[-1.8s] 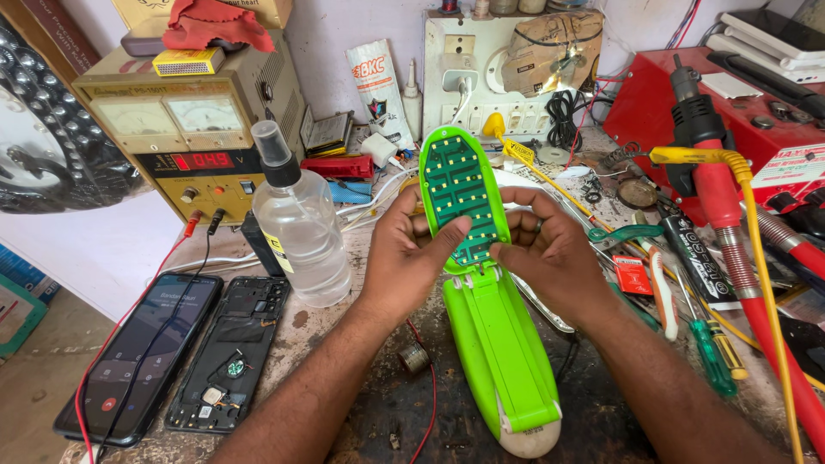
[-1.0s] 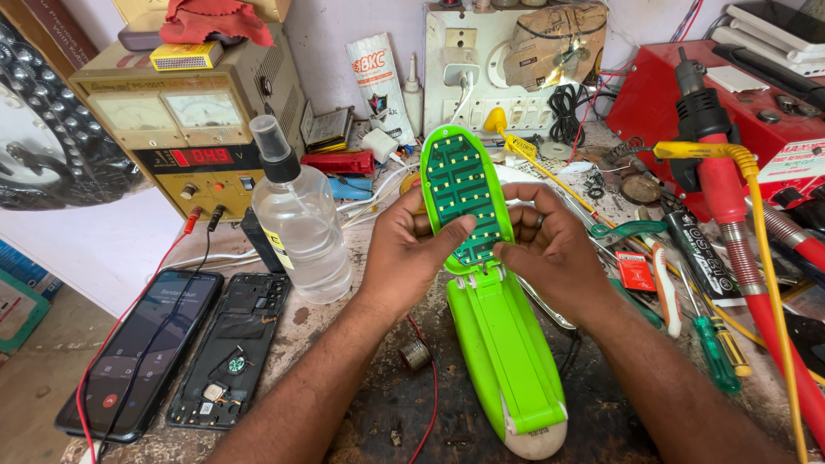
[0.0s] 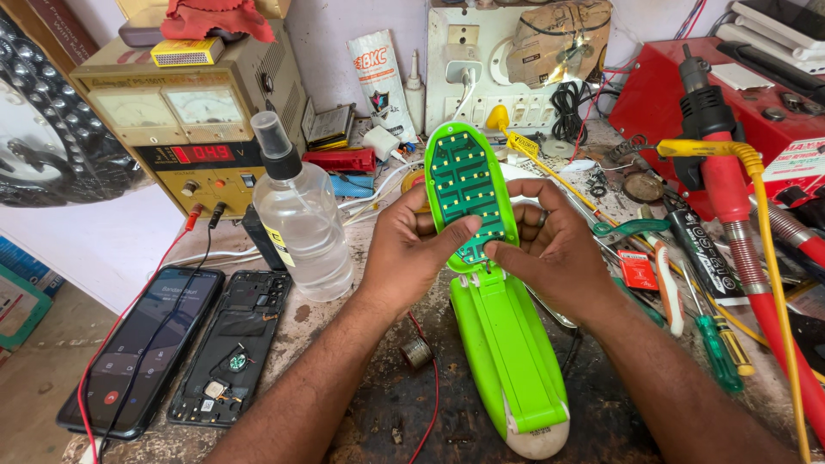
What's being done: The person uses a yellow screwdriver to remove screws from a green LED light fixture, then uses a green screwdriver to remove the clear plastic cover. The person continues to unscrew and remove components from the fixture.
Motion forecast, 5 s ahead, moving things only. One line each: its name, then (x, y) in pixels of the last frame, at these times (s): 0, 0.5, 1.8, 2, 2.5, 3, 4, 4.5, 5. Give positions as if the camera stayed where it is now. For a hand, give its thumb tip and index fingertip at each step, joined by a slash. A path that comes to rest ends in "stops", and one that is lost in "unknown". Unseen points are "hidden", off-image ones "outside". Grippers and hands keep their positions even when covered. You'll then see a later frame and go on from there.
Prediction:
green folding LED lamp: (492, 298) (486, 286) (473, 381) (471, 387) (433, 382) (378, 378) (386, 384) (394, 390) (381, 386)
dark green LED circuit board: (465, 193) (461, 193) (445, 258) (442, 263) (408, 278) (361, 303) (368, 303) (376, 305) (365, 309)
yellow soldering iron: (681, 148) (681, 148) (681, 148) (681, 148) (750, 187) (557, 273) (604, 300) (610, 313) (578, 318)
left hand: (476, 224)/(472, 193) (468, 218)/(466, 190) (467, 334)/(456, 261) (470, 336)/(462, 269) (427, 334)/(426, 298) (371, 348)/(359, 303) (393, 352)/(375, 314) (402, 356)/(386, 314) (388, 355)/(374, 319)
right hand: (491, 251)/(500, 193) (484, 240)/(491, 196) (630, 215)/(675, 213) (669, 205)/(740, 209) (710, 214)/(705, 224) (491, 304)/(494, 301) (546, 345)/(547, 331) (548, 368)/(560, 343) (504, 372)/(516, 349)

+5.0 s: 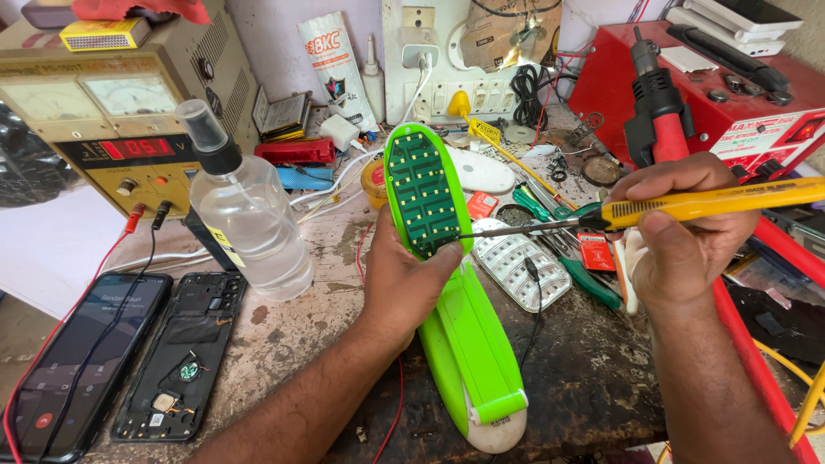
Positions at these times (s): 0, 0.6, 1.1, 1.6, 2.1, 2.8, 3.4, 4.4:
green folding LED lamp: (450, 287) (422, 295) (411, 300) (393, 303) (384, 306) (380, 307) stops
dark green LED circuit board: (423, 193) (398, 211) (388, 220) (372, 231) (365, 237) (360, 239) stops
yellow soldering iron: (655, 210) (590, 231) (564, 238) (523, 250) (507, 256) (498, 259) (490, 262) (502, 261)
left hand: (456, 247)/(433, 207) (429, 259)/(408, 222) (415, 268)/(397, 230) (395, 275)/(380, 240) (388, 280)/(373, 246) (384, 279)/(369, 248) stops
right hand: (657, 216)/(652, 198) (590, 236)/(593, 218) (560, 240)/(565, 227) (518, 254)/(525, 241) (499, 258)/(508, 245) (491, 262)/(501, 249) (484, 263)/(493, 251) (501, 261)/(508, 251)

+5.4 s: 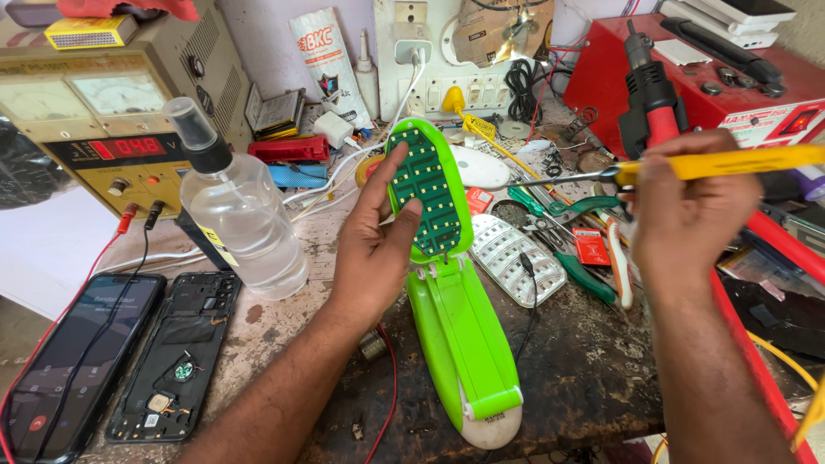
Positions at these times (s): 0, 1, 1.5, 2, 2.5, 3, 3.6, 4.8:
green folding LED lamp: (451, 286) (441, 289) (433, 295) (430, 296) (430, 293) (428, 291) (433, 291) (435, 290)
dark green LED circuit board: (423, 192) (417, 195) (410, 207) (411, 208) (409, 206) (408, 204) (411, 201) (413, 199)
yellow soldering iron: (668, 169) (613, 176) (541, 182) (512, 187) (619, 180) (573, 227) (573, 224) (573, 219)
left hand: (419, 206)/(404, 144) (402, 210)/(373, 145) (394, 217)/(378, 159) (390, 220)/(347, 163) (394, 269)/(399, 214) (399, 266)/(412, 216) (405, 263)/(415, 220) (404, 261)/(413, 224)
right hand: (659, 153)/(657, 159) (594, 170)/(594, 176) (510, 189)/(518, 155) (475, 191)/(492, 160) (627, 172)/(601, 174) (566, 234)/(559, 217) (563, 224)/(554, 216) (560, 218)/(555, 211)

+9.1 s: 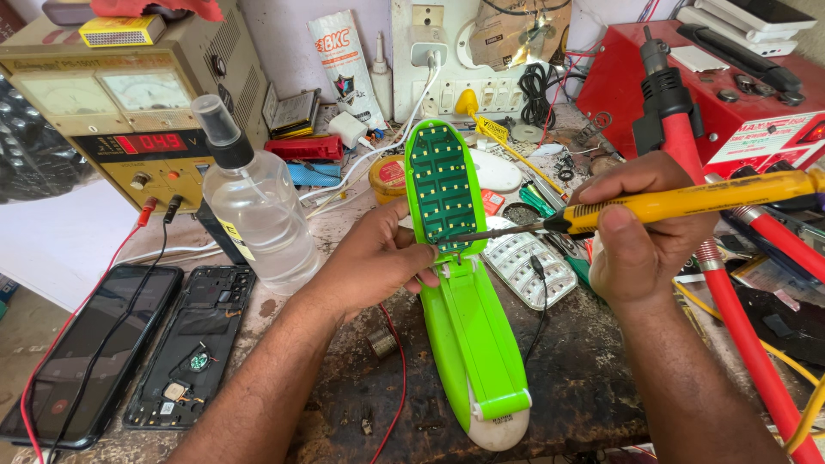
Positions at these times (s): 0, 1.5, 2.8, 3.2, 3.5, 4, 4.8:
green folding LED lamp: (463, 285) (463, 286) (476, 288) (476, 288) (476, 288) (480, 289) (475, 295)
yellow soldering iron: (623, 211) (699, 185) (692, 104) (686, 90) (642, 131) (652, 139) (652, 139)
left hand: (429, 256)/(443, 218) (431, 243)/(432, 212) (402, 183)/(397, 178) (408, 186)/(408, 170) (418, 191)/(419, 159) (451, 202)/(466, 186) (448, 210)/(455, 194)
right hand: (613, 212)/(599, 205) (726, 177)/(693, 182) (658, 89)/(669, 98) (651, 80)/(667, 101) (606, 125)/(623, 118) (500, 174)/(488, 176) (533, 198)/(535, 192)

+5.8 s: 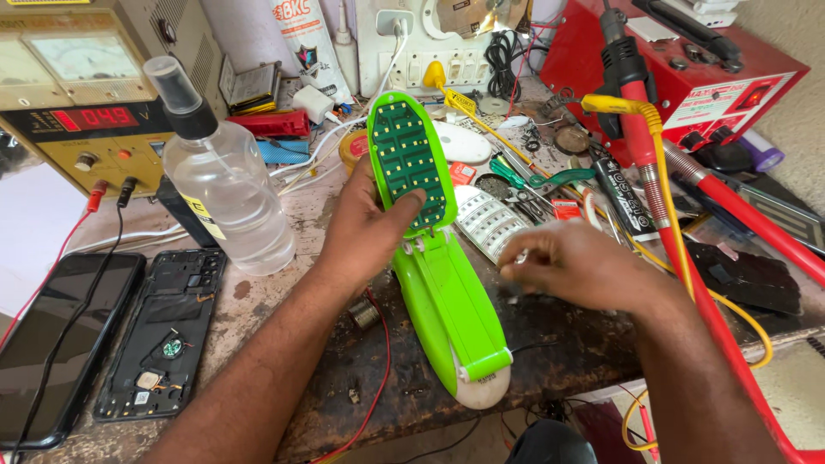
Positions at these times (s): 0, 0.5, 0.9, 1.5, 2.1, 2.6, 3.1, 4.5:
silvery plastic LED reflector cover: (492, 222) (486, 231) (515, 163) (408, 166) (429, 155) (408, 161) stops
thin black cable with plug: (548, 338) (541, 320) stops
left hand: (420, 195)/(415, 158) (406, 182)/(395, 147) (389, 166)/(394, 143) (369, 147)/(392, 128) (380, 156)/(398, 131) (411, 172)/(401, 133) (408, 175)/(403, 135) (418, 190)/(413, 161)
right hand: (507, 277)/(508, 267) (473, 263)/(500, 191) (529, 162)/(526, 162) (448, 157)/(445, 153) (469, 152)/(466, 146) (444, 160)/(449, 149) (438, 165)/(454, 160) (430, 175)/(426, 166)

